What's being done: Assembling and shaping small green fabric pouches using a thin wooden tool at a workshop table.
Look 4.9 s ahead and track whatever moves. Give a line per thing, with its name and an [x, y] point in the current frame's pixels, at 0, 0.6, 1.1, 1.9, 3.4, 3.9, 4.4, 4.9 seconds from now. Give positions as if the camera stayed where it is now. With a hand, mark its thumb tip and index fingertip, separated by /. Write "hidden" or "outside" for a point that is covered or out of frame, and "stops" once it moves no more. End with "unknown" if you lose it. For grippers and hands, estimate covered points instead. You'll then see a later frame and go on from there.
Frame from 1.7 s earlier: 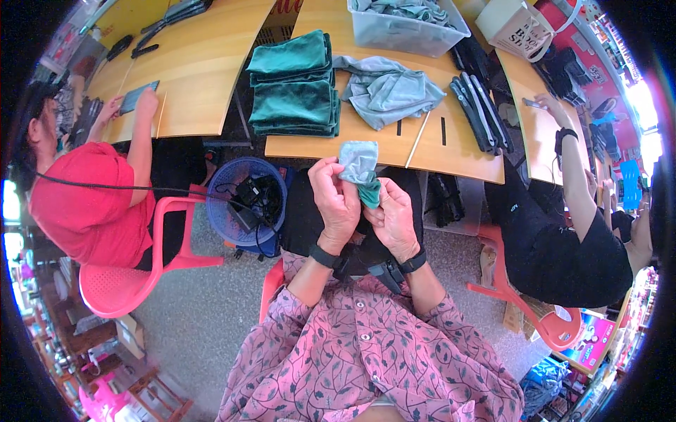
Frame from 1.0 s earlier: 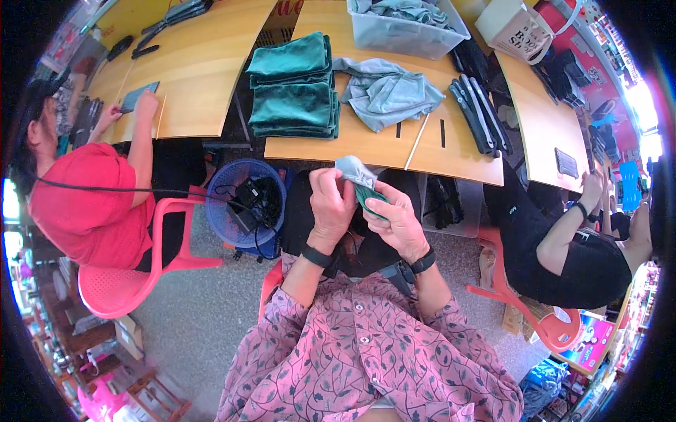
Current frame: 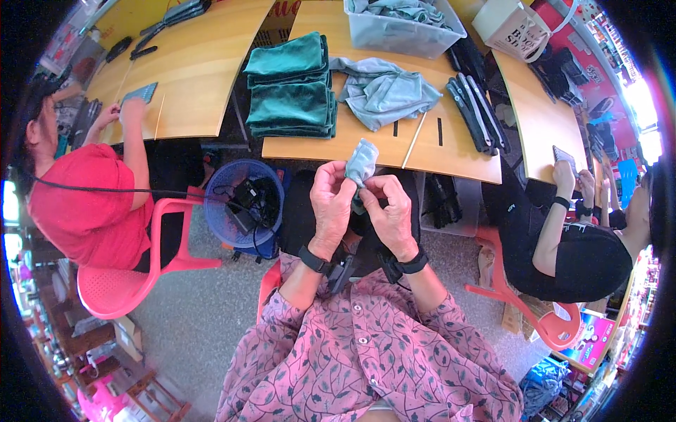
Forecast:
green velvet pouch with grey lining: [361, 169] [366, 168] [363, 180] [369, 185] [370, 197] [368, 189] [363, 182] [371, 183]
left hand: [354, 175]/[347, 165] [362, 181]/[358, 171] [352, 176]/[350, 169] [365, 185]/[362, 171] [365, 180]/[363, 171] [362, 168]/[359, 164] [355, 164]/[349, 156] [364, 182]/[366, 170]
right hand: [363, 193]/[369, 187] [375, 185]/[380, 186] [375, 182]/[383, 178] [377, 191]/[384, 190] [382, 177]/[387, 180] [384, 177]/[390, 175] [376, 187]/[378, 185] [390, 170]/[392, 172]

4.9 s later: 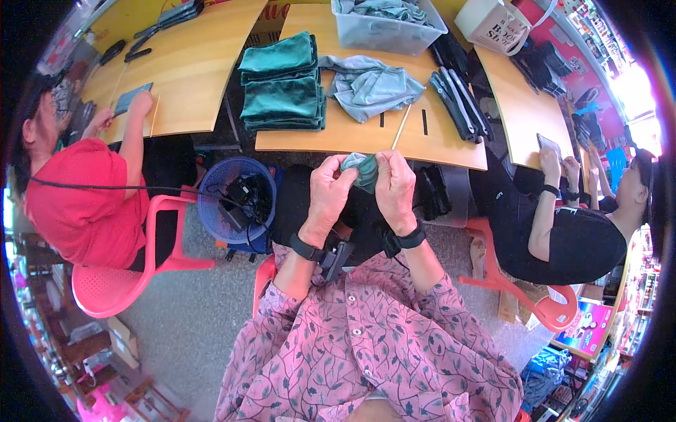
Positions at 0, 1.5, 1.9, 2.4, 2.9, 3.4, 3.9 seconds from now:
green velvet pouch with grey lining: [361, 170] [350, 157] [343, 161] [359, 167] [359, 159] [347, 173] [363, 177]
left hand: [354, 169]/[356, 158] [348, 163]/[363, 171] [321, 151]/[348, 146] [345, 164]/[362, 159] [365, 173]/[348, 136] [335, 159]/[347, 149] [362, 166]/[371, 158]
right hand: [379, 156]/[381, 158] [382, 167]/[384, 167] [360, 192]/[363, 188] [389, 159]/[385, 162] [374, 160]/[375, 159] [354, 189]/[361, 191] [382, 159]/[382, 164]

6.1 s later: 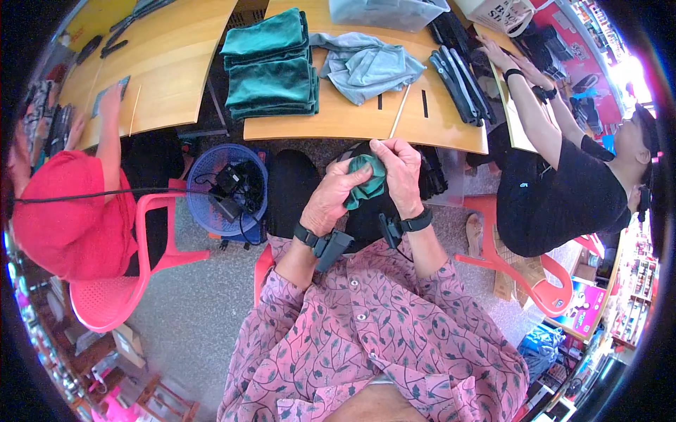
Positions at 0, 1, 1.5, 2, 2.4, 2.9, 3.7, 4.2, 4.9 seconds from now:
green velvet pouch with grey lining: [367, 178] [349, 163] [355, 170] [356, 176] [351, 178] [354, 162] [360, 160] [355, 157] [340, 148]
left hand: [365, 163]/[373, 161] [350, 155]/[347, 145] [358, 162]/[356, 149] [356, 164]/[364, 159] [347, 164]/[356, 155] [362, 168]/[359, 164] [367, 177]/[362, 172] [365, 174]/[364, 160] [361, 165]/[364, 146]
right hand: [377, 142]/[377, 149] [366, 162]/[366, 154] [371, 148]/[368, 154] [369, 149]/[365, 159] [368, 147]/[367, 151] [364, 157]/[371, 152] [366, 166]/[373, 167] [339, 190]/[344, 189] [376, 156]/[391, 147]

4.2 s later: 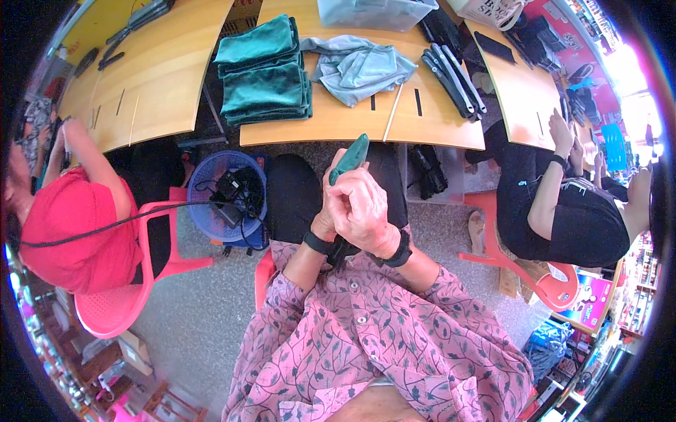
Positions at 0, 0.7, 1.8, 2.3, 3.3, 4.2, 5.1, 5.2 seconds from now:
green velvet pouch with grey lining: [351, 157] [336, 149] [341, 152] [372, 166] [364, 180] [348, 159] [329, 154] [329, 154]
left hand: [362, 174]/[360, 161] [357, 166]/[359, 147] [350, 152]/[356, 130] [363, 170]/[375, 172] [359, 181]/[377, 190] [358, 168]/[365, 186] [333, 150]/[339, 145] [335, 151]/[339, 145]
right hand: [335, 190]/[339, 189] [370, 155]/[385, 146] [361, 165]/[364, 159] [397, 130]/[393, 135] [356, 149]/[350, 152] [367, 150]/[365, 137] [353, 173]/[355, 170] [353, 173]/[355, 171]

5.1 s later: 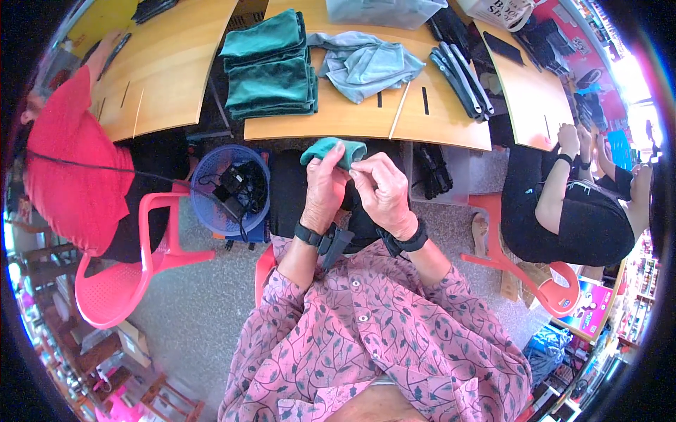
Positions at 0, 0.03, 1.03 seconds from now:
green velvet pouch with grey lining: [333, 151] [333, 151] [357, 163]
left hand: [336, 146]/[343, 141] [339, 147]/[343, 142] [361, 153]/[367, 155]
right hand: [357, 170]/[358, 168] [357, 170]/[358, 168] [376, 147]/[372, 162]

